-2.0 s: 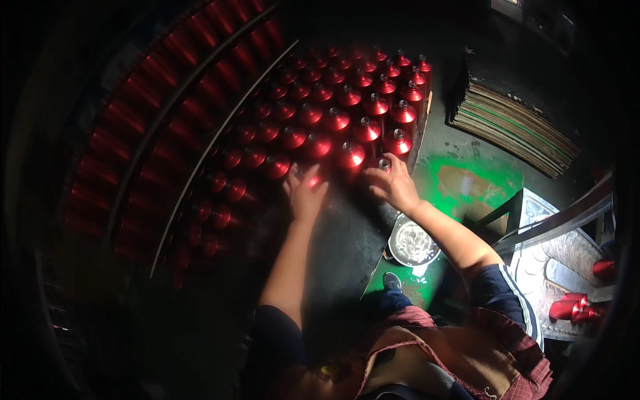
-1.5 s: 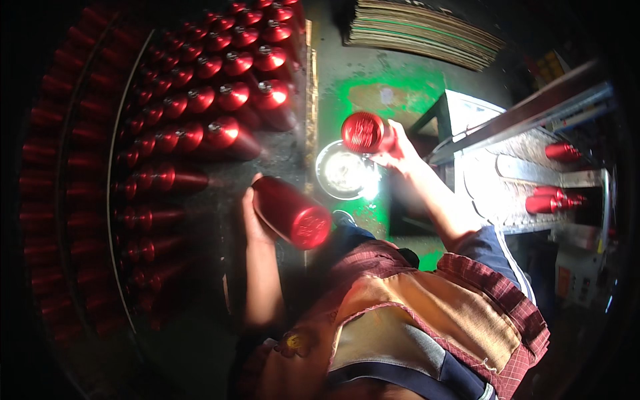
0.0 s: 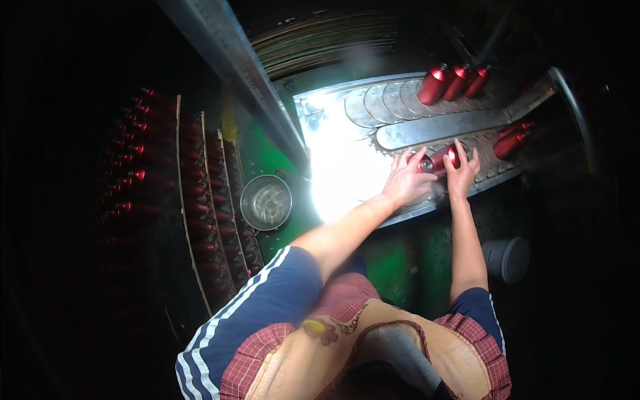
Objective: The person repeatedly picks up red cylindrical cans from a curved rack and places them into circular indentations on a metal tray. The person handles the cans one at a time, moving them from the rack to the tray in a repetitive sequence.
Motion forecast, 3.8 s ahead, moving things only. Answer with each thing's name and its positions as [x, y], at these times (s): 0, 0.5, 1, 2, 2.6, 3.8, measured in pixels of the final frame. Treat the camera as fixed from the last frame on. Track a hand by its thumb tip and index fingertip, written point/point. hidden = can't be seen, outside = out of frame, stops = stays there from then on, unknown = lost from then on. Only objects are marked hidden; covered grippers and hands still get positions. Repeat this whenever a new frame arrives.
red metal can: [422, 168] [504, 133] stops
red metal can: [446, 159] [519, 141] stops
red metal can: hidden [131, 195] [126, 166] [178, 153] [292, 70] [501, 155]
red metal can: hidden hidden hidden [184, 212] [227, 185] [490, 141]
red metal can: hidden [122, 222] [116, 197] [134, 278] [148, 264] [485, 153]
red metal can: hidden hidden hidden [111, 284] [108, 283] [473, 169]
left hand: [424, 188]/[431, 177] [139, 255]/[132, 249] [118, 191]/[112, 184] [115, 314]/[124, 313] [133, 302]/[130, 292] [487, 147]/[481, 141]
right hand: [447, 157]/[457, 140] [184, 227]/[168, 217] [123, 178]/[120, 170] [185, 155]/[186, 147] [224, 163]/[222, 159] [489, 136]/[488, 129]

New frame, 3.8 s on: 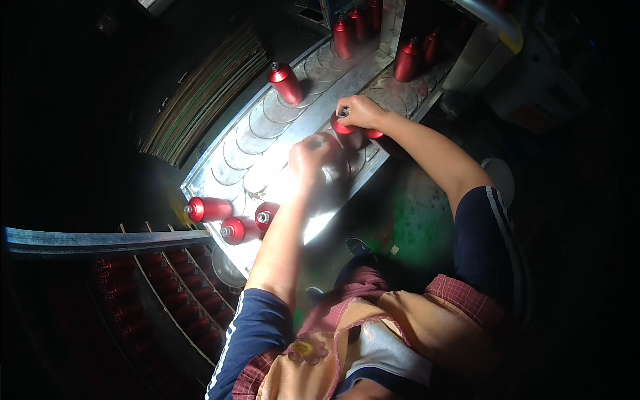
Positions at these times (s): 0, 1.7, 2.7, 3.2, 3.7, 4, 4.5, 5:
red metal can: hidden outside [174, 375] [150, 329] [199, 322] [270, 239] [325, 129] [395, 85]
red metal can: hidden [139, 352] [139, 348] [135, 293] [205, 312] [247, 231] [268, 273] [268, 273]
left hand: [329, 145]/[322, 141] outside [171, 379]/[167, 372] [154, 321]/[150, 312] [176, 322]/[180, 312] [228, 276]/[216, 255] [293, 189]/[291, 168] [194, 383]/[190, 380]
right hand: [339, 121]/[337, 112] [162, 354]/[153, 355] [139, 329]/[140, 327] [144, 280]/[140, 292] [242, 283]/[242, 268] [294, 186]/[293, 168] [330, 118]/[328, 101] [188, 371]/[181, 369]

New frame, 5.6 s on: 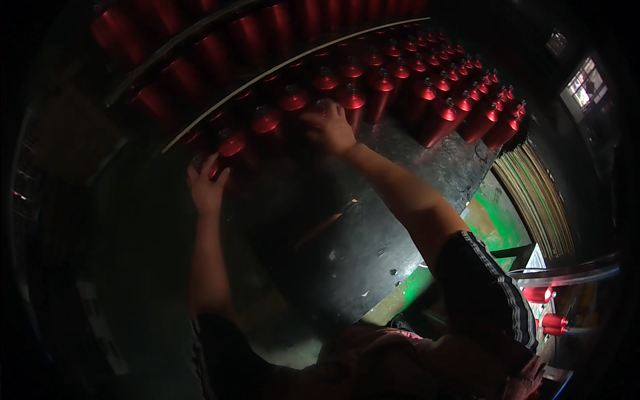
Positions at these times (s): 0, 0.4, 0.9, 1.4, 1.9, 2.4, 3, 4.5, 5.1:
red metal can: [207, 168] [263, 222] [454, 218] [468, 215] [538, 304] [529, 331] stops
red metal can: [320, 118] [405, 187] [523, 206] [525, 261] [545, 329] [547, 332] hidden [533, 356] [533, 356]
red metal can: hidden hidden hidden hidden hidden hidden [236, 154] [467, 195] [511, 291]
red metal can: hidden hidden hidden hidden hidden hidden [362, 105] [545, 255] [573, 317]
left hand: [224, 173]/[214, 157] [239, 214]/[228, 199] [465, 220]/[476, 217] [475, 214]/[485, 216] [539, 315]/[546, 308] [535, 335]/[540, 332] [260, 154]/[242, 137] [475, 198]/[484, 201] [531, 273]/[528, 275]
right hand: [310, 138]/[302, 119] [425, 185]/[430, 163] [525, 214]/[515, 207] [538, 259]/[531, 249] [540, 328]/[547, 323] [543, 333]/[550, 329] [431, 181]/[428, 155] [547, 254]/[541, 243] [575, 314]/[579, 312]

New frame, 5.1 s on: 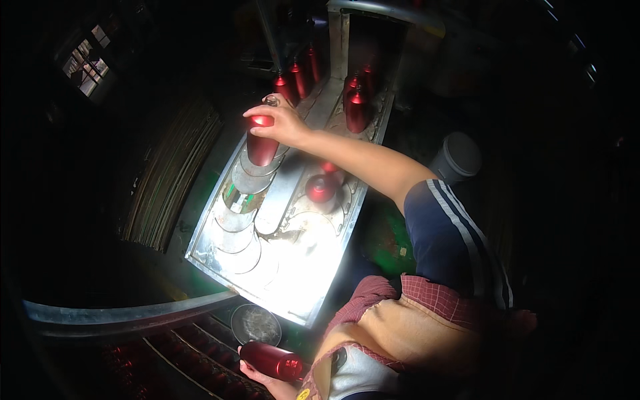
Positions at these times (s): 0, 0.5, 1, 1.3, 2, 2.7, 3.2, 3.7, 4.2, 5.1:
red metal can: [357, 112] [357, 112] [372, 84] [409, 95] [320, 167] [348, 157] [348, 157] hidden hidden hidden
red metal can: [272, 361] [274, 292] [275, 213] [296, 230] [280, 222] [365, 112] stops
red metal can: [262, 138] [357, 129] stops
red metal can: hidden hidden hidden hidden hidden hidden hidden outside outside [199, 357]
left hand: [241, 360]/[244, 347] [242, 322]/[242, 305] [229, 250]/[231, 240] [272, 250]/[261, 243] [297, 218]/[282, 205] [353, 274]/[346, 265] outside outside outside outside/[214, 393]
right hand: [256, 134]/[250, 117] [285, 86]/[285, 71] [371, 61]/[374, 59] [415, 70]/[415, 65] [315, 162]/[317, 155] [355, 176]/[350, 166] outside outside outside [198, 359]/[199, 374]

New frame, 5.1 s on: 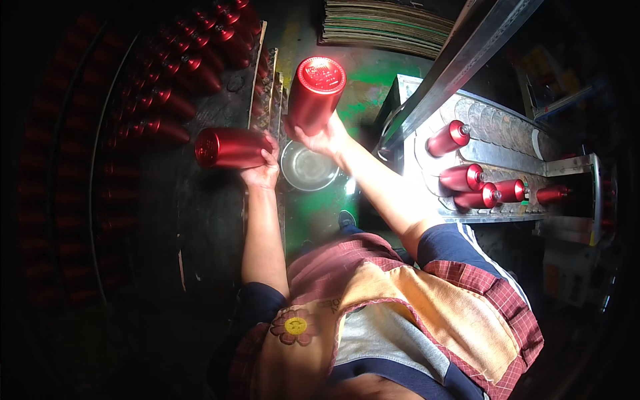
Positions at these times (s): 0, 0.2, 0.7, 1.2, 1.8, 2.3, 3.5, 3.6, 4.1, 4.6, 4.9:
red metal can: [232, 148] [241, 144] [312, 199] [484, 198] [526, 179] [540, 196] stops
red metal can: [316, 95] [322, 107] [521, 234] [511, 117] [483, 177] stops
red metal can: hidden hidden hidden hidden hidden hidden [110, 233] [109, 224] [155, 254] [231, 169] [244, 153]
red metal can: hidden hidden hidden hidden hidden hidden [99, 189] [101, 179] [147, 205] [298, 113] [326, 102]
left hand: [238, 146]/[256, 128] [244, 142]/[262, 125] [299, 180]/[321, 179] [464, 179]/[454, 159] [495, 182]/[504, 171] [510, 205]/[519, 197] [118, 231]/[104, 224] [116, 219]/[105, 214] [140, 266]/[134, 257] [228, 172]/[248, 155] [246, 152]/[265, 138]
right hand: [325, 93]/[295, 99] [345, 100]/[311, 104] [535, 243]/[531, 235] [516, 118]/[520, 109] [528, 185]/[533, 181] [545, 181]/[549, 185] [112, 190]/[97, 185] [113, 183]/[101, 181] [165, 181]/[164, 156] [316, 114]/[290, 117] [334, 106]/[302, 109]

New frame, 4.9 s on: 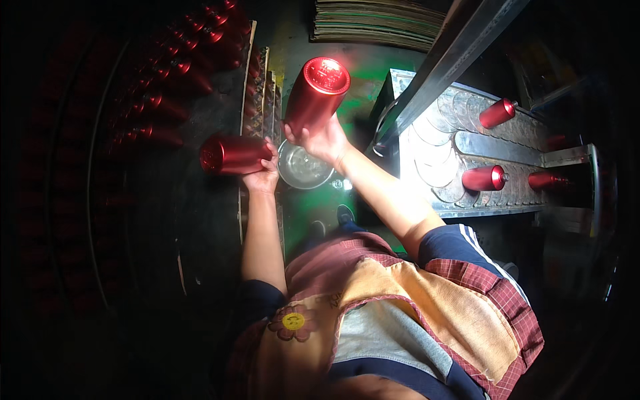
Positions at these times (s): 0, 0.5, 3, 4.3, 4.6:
red metal can: [236, 155] [343, 187] [458, 174] hidden hidden
red metal can: [316, 97] [490, 210] [518, 182] hidden hidden
red metal can: hidden hidden [235, 151] [505, 182] [505, 182]
red metal can: hidden hidden [299, 82] [528, 178] [528, 178]
left hand: [238, 154]/[257, 138] [317, 165]/[325, 156] [239, 152]/[251, 138] [477, 189]/[480, 178] [267, 179]/[261, 168]
right hand: [324, 101]/[292, 106] [483, 203]/[483, 190] [303, 88]/[274, 97] [545, 183]/[549, 176] [470, 179]/[472, 172]

